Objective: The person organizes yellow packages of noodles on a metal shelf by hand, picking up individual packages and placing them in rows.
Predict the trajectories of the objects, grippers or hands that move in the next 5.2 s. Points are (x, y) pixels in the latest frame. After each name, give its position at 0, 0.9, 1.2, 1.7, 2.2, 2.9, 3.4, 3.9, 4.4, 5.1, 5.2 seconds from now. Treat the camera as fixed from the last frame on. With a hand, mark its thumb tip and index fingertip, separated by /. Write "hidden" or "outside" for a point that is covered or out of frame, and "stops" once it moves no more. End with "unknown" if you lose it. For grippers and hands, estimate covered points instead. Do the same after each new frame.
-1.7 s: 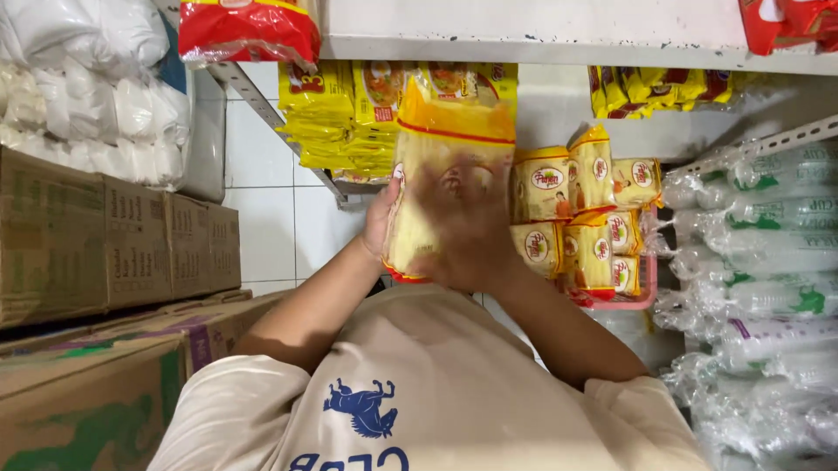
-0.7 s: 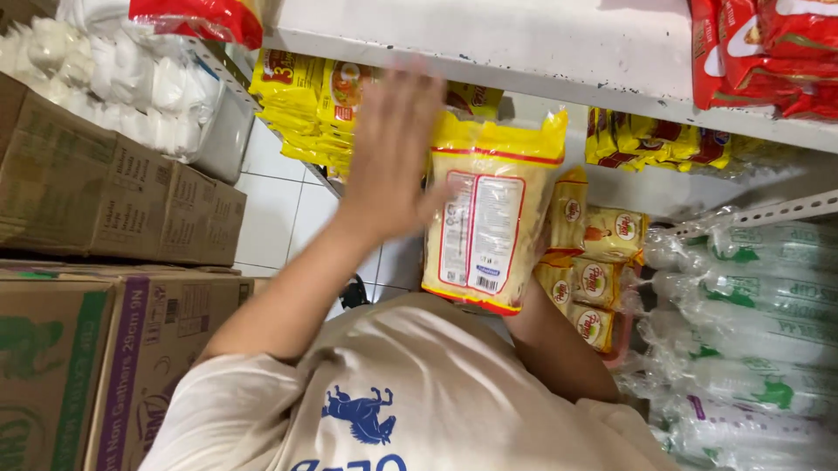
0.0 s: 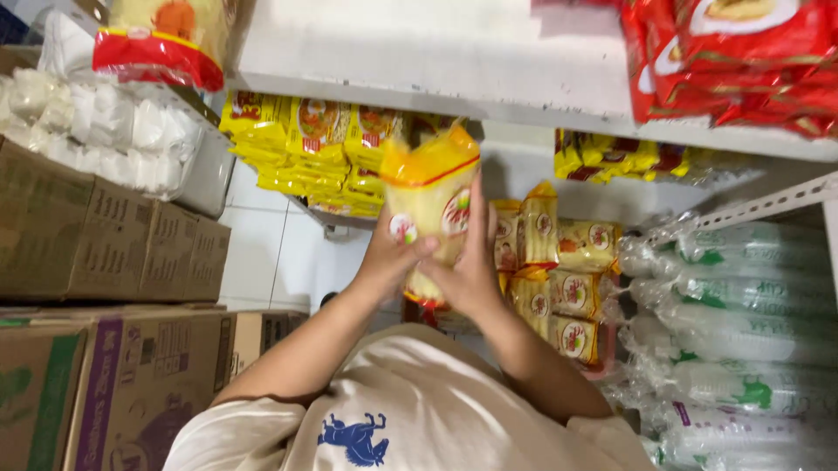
yellow Panen noodle package: (432, 209) (287, 172) (212, 137) (205, 110) (216, 106) outside stops
left hand: (431, 236)/(417, 181) (271, 159)/(270, 128) (177, 100)/(210, 102) (206, 129)/(197, 66) (166, 99)/(180, 60) (136, 42)/outside (138, 35)/outside (120, 68)/(63, 12) (299, 163)/(310, 149) (438, 244)/(445, 247) (450, 246)/(455, 248)
right hand: (415, 256)/(479, 176) (351, 120)/(353, 126) (261, 102)/(280, 82) (229, 119)/(278, 74) (265, 164)/(301, 132) outside outside (257, 29)/outside (373, 198)/(374, 179) (465, 277)/(470, 263) (485, 277)/(491, 261)

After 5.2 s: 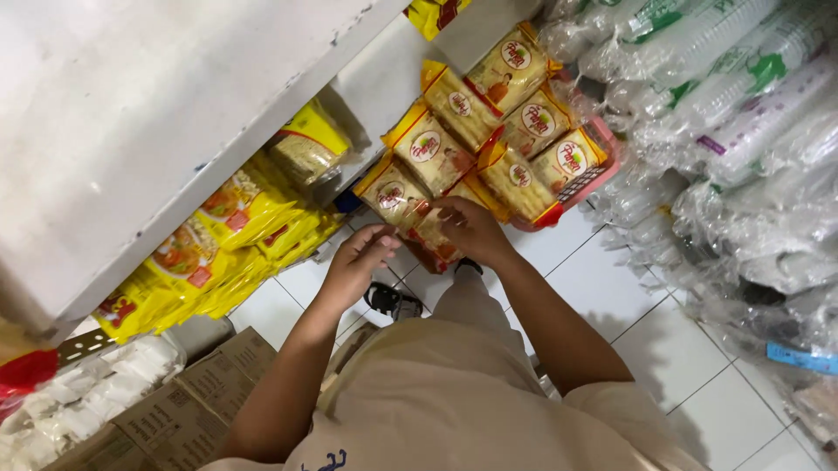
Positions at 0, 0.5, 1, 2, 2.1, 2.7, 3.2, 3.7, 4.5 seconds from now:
yellow Panen noodle package: (460, 106) (447, 91) (464, 37) (354, 317) (348, 331) (414, 351) (517, 281) (573, 181) (532, 204)
left hand: (385, 241)/(393, 231) (407, 229)/(413, 221) (411, 229)/(415, 222) (281, 309)/(285, 294) (274, 320)/(277, 301) (371, 321)/(382, 317) (504, 313)/(485, 243) (587, 230)/(550, 189) (548, 228)/(496, 205)
right hand: (442, 227)/(436, 205) (446, 131)/(464, 70) (466, 78)/(487, 13) (389, 334)/(373, 263) (381, 346)/(369, 274) (450, 323)/(440, 305) (605, 220)/(584, 233) (615, 252)/(616, 203) (584, 202)/(574, 137)

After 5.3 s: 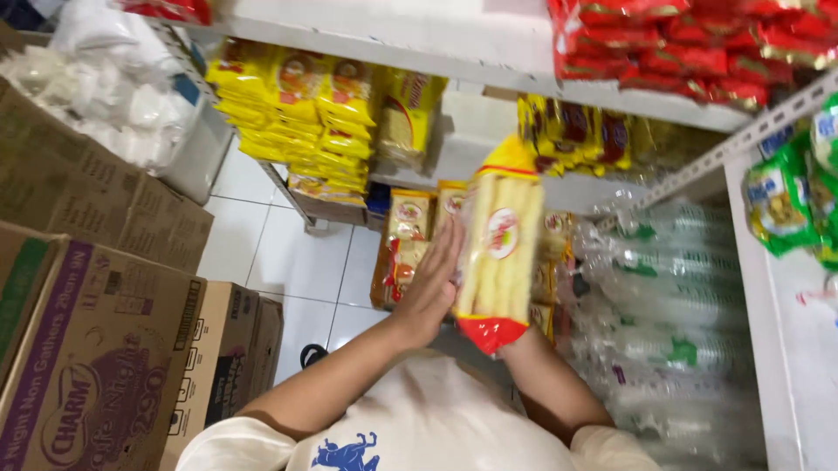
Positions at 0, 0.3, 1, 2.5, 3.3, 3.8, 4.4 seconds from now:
yellow Panen noodle package: (500, 246) (456, 224) (314, 187) outside outside stops
yellow Panen noodle package: (479, 269) (479, 269) (479, 269) (479, 269) (479, 269) (479, 269) (503, 268)
left hand: (447, 278)/(453, 223) (404, 253)/(408, 211) (286, 197)/(283, 164) outside (98, 10)/outside (325, 160)/(311, 104) (482, 254)/(484, 221)
right hand: (501, 244)/(471, 219) (490, 233)/(469, 210) (279, 215)/(263, 155) outside (208, 25)/outside (405, 220)/(427, 199) (488, 273)/(518, 263)

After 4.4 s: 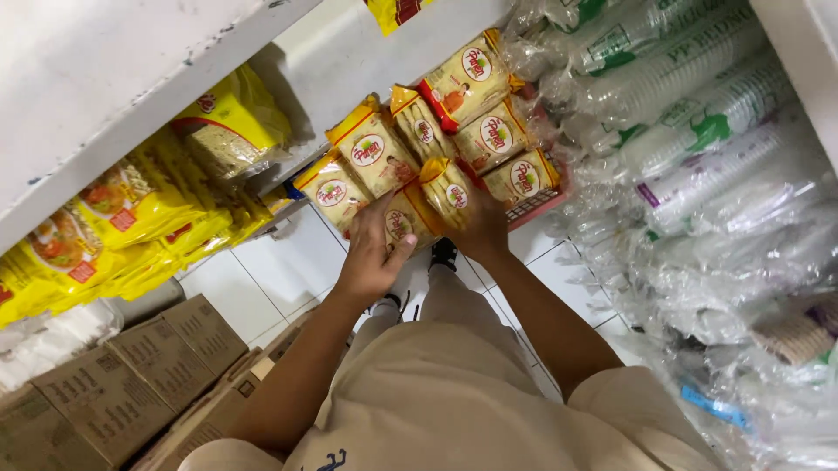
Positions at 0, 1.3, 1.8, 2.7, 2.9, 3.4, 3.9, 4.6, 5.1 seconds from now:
yellow Panen noodle package: (449, 194) (331, 352) (272, 445) outside outside outside outside (192, 404) (188, 319)
left hand: (412, 236)/(388, 193) (257, 348)/(259, 333) (193, 470)/(197, 458) outside outside outside outside (179, 436)/(73, 428) (196, 337)/(82, 333)
right hand: (437, 217)/(460, 179) (352, 360)/(315, 305) (282, 447)/(251, 390) outside outside outside outside/(169, 449) (223, 392)/(163, 362) (230, 303)/(172, 291)

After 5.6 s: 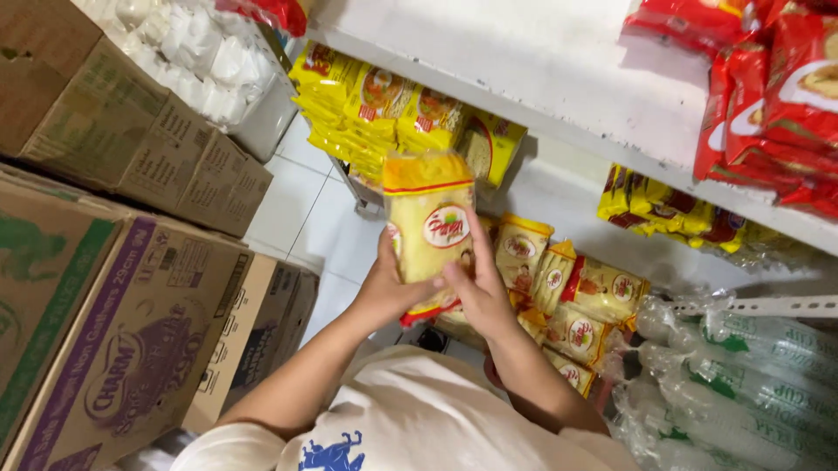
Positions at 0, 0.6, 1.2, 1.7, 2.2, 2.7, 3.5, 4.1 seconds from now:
yellow Panen noodle package: (431, 233) (453, 146) outside outside outside hidden hidden hidden
yellow Panen noodle package: (469, 304) (469, 304) (469, 304) (469, 304) (469, 304) (469, 304) (469, 314) (461, 327)
left hand: (438, 281)/(404, 223) (401, 182)/(421, 138) (309, 104)/(348, 92) (317, 123)/(353, 117) (334, 125)/(367, 127) (442, 245)/(458, 247) (478, 307)/(465, 289) (462, 326)/(461, 301)
right hand: (449, 265)/(473, 211) (476, 205)/(496, 165) outside outside outside (617, 294)/(619, 271) (476, 328)/(463, 327) (466, 341)/(461, 339)

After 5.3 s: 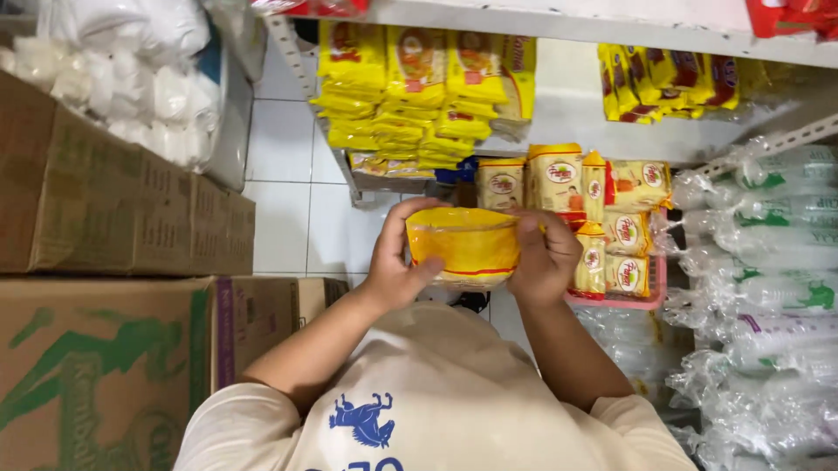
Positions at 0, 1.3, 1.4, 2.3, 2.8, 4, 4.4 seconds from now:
yellow Panen noodle package: (462, 246) (464, 264) (463, 270) (434, 223) (422, 206) (530, 231) (514, 179)
left hand: (441, 262)/(431, 210) (390, 266)/(486, 238) (404, 264)/(478, 239) (385, 235)/(451, 201) (389, 221)/(434, 180) (492, 244)/(491, 172) (515, 229)/(482, 150)
right hand: (528, 221)/(518, 216) (555, 169)/(539, 162) (576, 188)/(573, 163) (484, 228)/(519, 156) (469, 231)/(492, 164) (542, 230)/(508, 182) (517, 193)/(557, 142)

